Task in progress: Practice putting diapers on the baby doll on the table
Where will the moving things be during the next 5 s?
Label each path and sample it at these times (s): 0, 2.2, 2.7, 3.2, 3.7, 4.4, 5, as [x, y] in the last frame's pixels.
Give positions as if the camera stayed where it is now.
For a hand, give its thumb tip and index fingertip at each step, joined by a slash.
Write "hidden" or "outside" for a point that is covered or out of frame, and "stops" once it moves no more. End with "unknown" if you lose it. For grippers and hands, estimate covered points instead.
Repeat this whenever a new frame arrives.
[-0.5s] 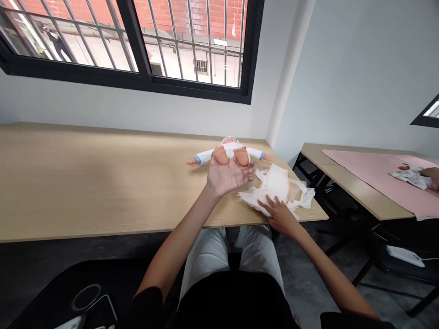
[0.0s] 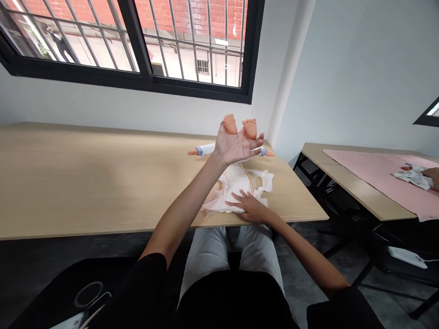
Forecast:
baby doll in white outfit: [233, 151] [234, 163] stops
white diaper: [237, 188] [236, 184] [233, 186] [233, 186] [231, 188] [236, 191] [242, 174]
left hand: [234, 116]/[255, 122] [219, 196]/[242, 191] [211, 204]/[234, 195] [196, 189]/[210, 185] [226, 183]/[227, 181] [221, 206]/[230, 195] [231, 162]/[231, 166]
right hand: [241, 213]/[226, 203] [229, 214]/[239, 194] [239, 194]/[249, 177] [238, 196]/[236, 190] [239, 196]/[237, 190] [255, 200]/[254, 194] [258, 200]/[253, 195]

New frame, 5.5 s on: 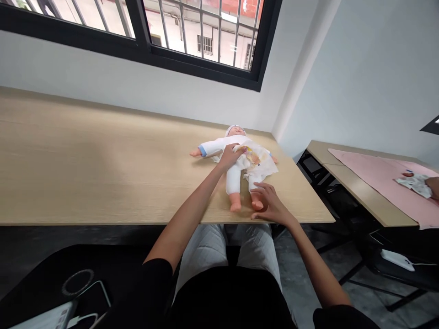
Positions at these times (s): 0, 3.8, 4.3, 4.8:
baby doll in white outfit: [239, 159] [248, 163] stops
left hand: [247, 149]/[244, 154] [234, 156]/[233, 156] [225, 140]/[224, 148] [235, 147]/[230, 153]
right hand: [252, 218]/[252, 195] [261, 157]/[260, 160] stops

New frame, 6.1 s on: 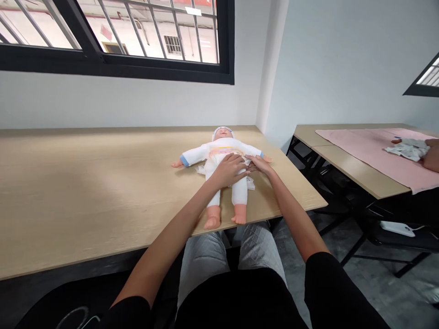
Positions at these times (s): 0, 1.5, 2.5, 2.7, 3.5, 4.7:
left hand: [250, 170]/[249, 168] [246, 163]/[245, 166] [246, 161]/[245, 162] [244, 161]/[245, 161] [244, 161]/[244, 162] [253, 152]/[248, 157]
right hand: [246, 157]/[248, 160] [254, 160]/[254, 157] [253, 162]/[253, 158] [254, 162]/[253, 158] [252, 160]/[257, 161] [258, 156]/[265, 157]

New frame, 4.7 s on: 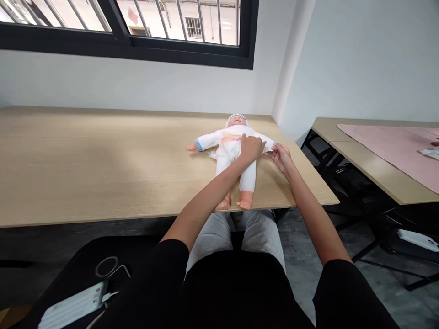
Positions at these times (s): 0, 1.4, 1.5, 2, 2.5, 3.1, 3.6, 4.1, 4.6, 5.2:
left hand: [265, 142]/[259, 147] [256, 148]/[259, 151] [257, 148]/[259, 151] [264, 150]/[263, 150] [266, 152]/[264, 148] [266, 152]/[263, 150] [265, 151]/[262, 150] [262, 150]/[262, 151] [258, 145]/[259, 146] [253, 139]/[254, 143]
right hand: [270, 146]/[277, 148] [272, 146]/[278, 149] [272, 147]/[278, 149] [271, 148]/[277, 146] [270, 147]/[274, 143] [267, 149]/[270, 144] [267, 148]/[271, 144] [265, 150]/[268, 142] [268, 147]/[268, 142] [253, 148]/[258, 143]

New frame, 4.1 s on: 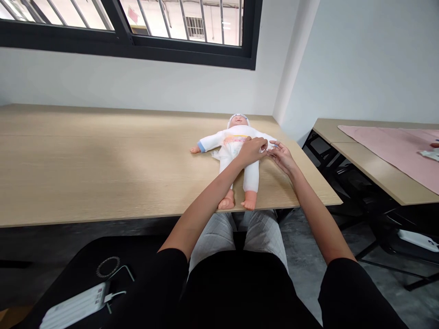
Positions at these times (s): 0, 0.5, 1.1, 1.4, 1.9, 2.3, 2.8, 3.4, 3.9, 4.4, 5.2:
left hand: [266, 150]/[265, 151] [261, 145]/[262, 147] [257, 139]/[257, 143] [259, 140]/[260, 142] [261, 157]/[256, 152] [244, 139]/[246, 143] [225, 149]/[221, 147] [218, 150]/[214, 150] [215, 144]/[211, 141] [213, 143]/[210, 135] [208, 140]/[206, 135]
right hand: [269, 150]/[271, 143] [271, 148]/[271, 143] [256, 148]/[261, 143] [262, 142]/[265, 146] [259, 137]/[261, 143] [253, 142]/[248, 148] [271, 141]/[266, 145] [275, 142]/[270, 148] [221, 140]/[226, 144] [217, 143]/[218, 145] [212, 145]/[212, 143]

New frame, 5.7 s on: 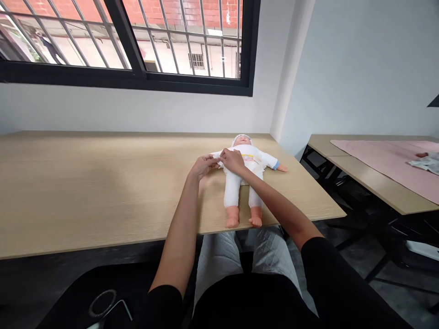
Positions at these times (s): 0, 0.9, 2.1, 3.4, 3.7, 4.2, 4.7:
left hand: [221, 160]/[219, 159] [222, 161]/[218, 158] [226, 155]/[220, 158] [240, 158]/[238, 161] [239, 158]/[238, 164] [239, 154]/[236, 158] [240, 157]/[235, 159]
right hand: [223, 157]/[221, 157] [228, 158]/[224, 157] [230, 164]/[231, 156] [233, 165]/[234, 151] [234, 165]/[234, 152] [240, 157]/[239, 156] [240, 158]/[241, 159]

